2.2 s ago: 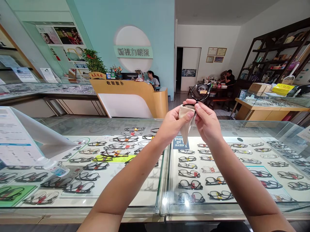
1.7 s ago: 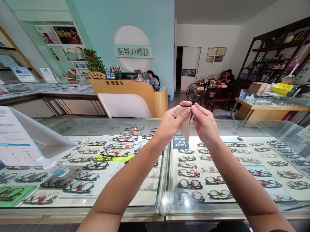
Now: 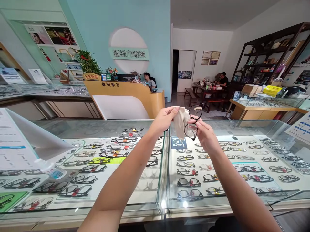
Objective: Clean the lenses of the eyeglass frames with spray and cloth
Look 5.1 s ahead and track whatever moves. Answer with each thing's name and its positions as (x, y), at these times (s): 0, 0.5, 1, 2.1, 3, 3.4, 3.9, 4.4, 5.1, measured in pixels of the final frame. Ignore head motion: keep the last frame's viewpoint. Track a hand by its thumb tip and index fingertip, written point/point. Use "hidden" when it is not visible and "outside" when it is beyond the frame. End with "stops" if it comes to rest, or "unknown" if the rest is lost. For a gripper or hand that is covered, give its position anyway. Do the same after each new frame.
black round eyeglasses: (194, 122) (189, 126) stops
left hand: (182, 107)/(184, 114) (185, 110)/(186, 117) (192, 120)/(188, 120) (192, 113)/(188, 120) (191, 113)/(188, 121) (194, 121)/(187, 120) (191, 119)/(187, 119) (192, 112)/(188, 120) (196, 123)/(189, 120)
right hand: (195, 123)/(188, 123) (190, 127)/(183, 130) (190, 126)/(184, 130) (188, 129)/(183, 133) (190, 128)/(185, 133) (190, 129)/(185, 134) (192, 127)/(187, 132) (188, 129)/(183, 135) (191, 127)/(185, 134)

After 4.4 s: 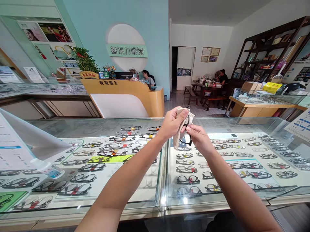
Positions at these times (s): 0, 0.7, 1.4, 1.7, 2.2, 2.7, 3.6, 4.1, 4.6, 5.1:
beige cleaning cloth: (181, 125) (183, 122) (183, 124) (182, 124) (181, 127) (168, 160) (185, 183) stops
black round eyeglasses: (186, 126) (188, 125) (188, 125) (188, 126) (189, 125) (189, 124) (192, 124) (191, 127) (183, 111) (180, 96)
left hand: (190, 110)/(186, 118) (194, 121)/(188, 118) (192, 120)/(187, 118) (194, 116)/(188, 118) (185, 107)/(181, 118) (175, 139)/(172, 148) (188, 138)/(185, 142) (189, 133)/(193, 105) (179, 119)/(171, 96) (178, 106)/(160, 88)
right hand: (187, 127)/(181, 133) (189, 125)/(184, 132) (190, 125)/(186, 132) (189, 125)/(186, 133) (190, 124)/(185, 132) (193, 123)/(187, 127) (196, 122)/(189, 127) (193, 124)/(190, 135) (190, 105)/(184, 114) (191, 107)/(199, 88)

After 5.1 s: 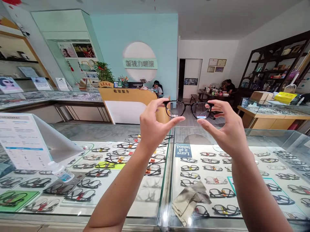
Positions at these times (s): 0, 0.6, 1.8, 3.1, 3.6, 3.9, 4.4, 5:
black round eyeglasses: (188, 109) (190, 107) (189, 109) (190, 110) (189, 110) (188, 111) (188, 110) (181, 106)
left hand: (186, 119)/(170, 101) (182, 116)/(171, 101) (184, 116)/(172, 104) (185, 117)/(172, 105) (187, 119)/(172, 105) (187, 120)/(172, 105) (185, 118)/(171, 104) (178, 113)/(165, 98)
right hand: (198, 121)/(207, 102) (199, 117)/(207, 102) (200, 116)/(204, 103) (200, 117)/(203, 104) (198, 118)/(202, 105) (198, 119)/(201, 106) (198, 118)/(200, 106) (193, 122)/(200, 95)

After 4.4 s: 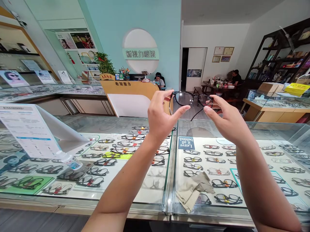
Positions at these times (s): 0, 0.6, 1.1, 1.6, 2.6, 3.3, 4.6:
black round eyeglasses: (193, 99) (186, 95) (186, 95) (189, 98) (192, 100) (193, 101) (194, 110)
left hand: (190, 108)/(175, 92) (182, 103)/(168, 87) (183, 103)/(166, 87) (187, 107)/(168, 87) (189, 109)/(169, 87) (188, 109)/(172, 88) (195, 117)/(186, 92)
right hand: (204, 107)/(206, 95) (199, 111)/(208, 82) (200, 109)/(206, 84) (212, 99)/(206, 88) (218, 96)/(208, 91) (220, 98)/(204, 94) (199, 111)/(197, 115)

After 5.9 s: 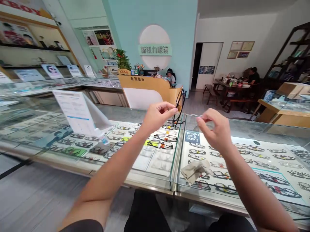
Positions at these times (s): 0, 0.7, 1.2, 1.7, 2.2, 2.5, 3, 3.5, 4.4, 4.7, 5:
black round eyeglasses: (179, 108) (143, 148) (143, 146) (139, 138) stops
dark brown eyeglasses with orange tag: (141, 136) (141, 136) (141, 136) (141, 136) (141, 136) (141, 136) (142, 136) (147, 129) (187, 132) (186, 131) (185, 130)
left hand: (179, 110)/(175, 113) (133, 145)/(134, 144) (134, 144)/(134, 142) (138, 137)/(138, 136) (138, 136)/(139, 135) (138, 136)/(139, 135) (139, 135)/(139, 135) (148, 130)/(144, 130) (187, 133)/(183, 135) stops
right hand: (198, 119)/(201, 125) (207, 131)/(211, 137) (209, 130)/(212, 137) (209, 144)/(208, 145) (209, 144)/(209, 146) (208, 144)/(209, 146) (199, 140)/(202, 144) (195, 144)/(197, 145) (191, 154)/(189, 156) (189, 155)/(189, 158) (189, 155)/(190, 159)

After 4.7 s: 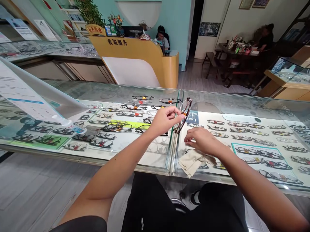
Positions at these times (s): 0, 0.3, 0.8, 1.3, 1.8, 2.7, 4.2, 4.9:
dark brown eyeglasses with orange tag: (184, 115) (183, 115) (182, 113) (185, 116) (184, 116) (184, 116) (192, 115) (192, 112)
left hand: (184, 117)/(179, 119) (184, 116)/(178, 118) (183, 114)/(177, 116) (185, 117)/(179, 119) (185, 117)/(179, 119) (186, 117)/(179, 118) (192, 118)/(186, 119) (191, 116)/(188, 117)
right hand: (187, 142)/(187, 146) (188, 142)/(188, 146) (192, 128)/(194, 132) (193, 126)/(193, 130) (193, 126)/(193, 130) (196, 121)/(191, 118) (193, 119)/(194, 123) (194, 120)/(195, 123)

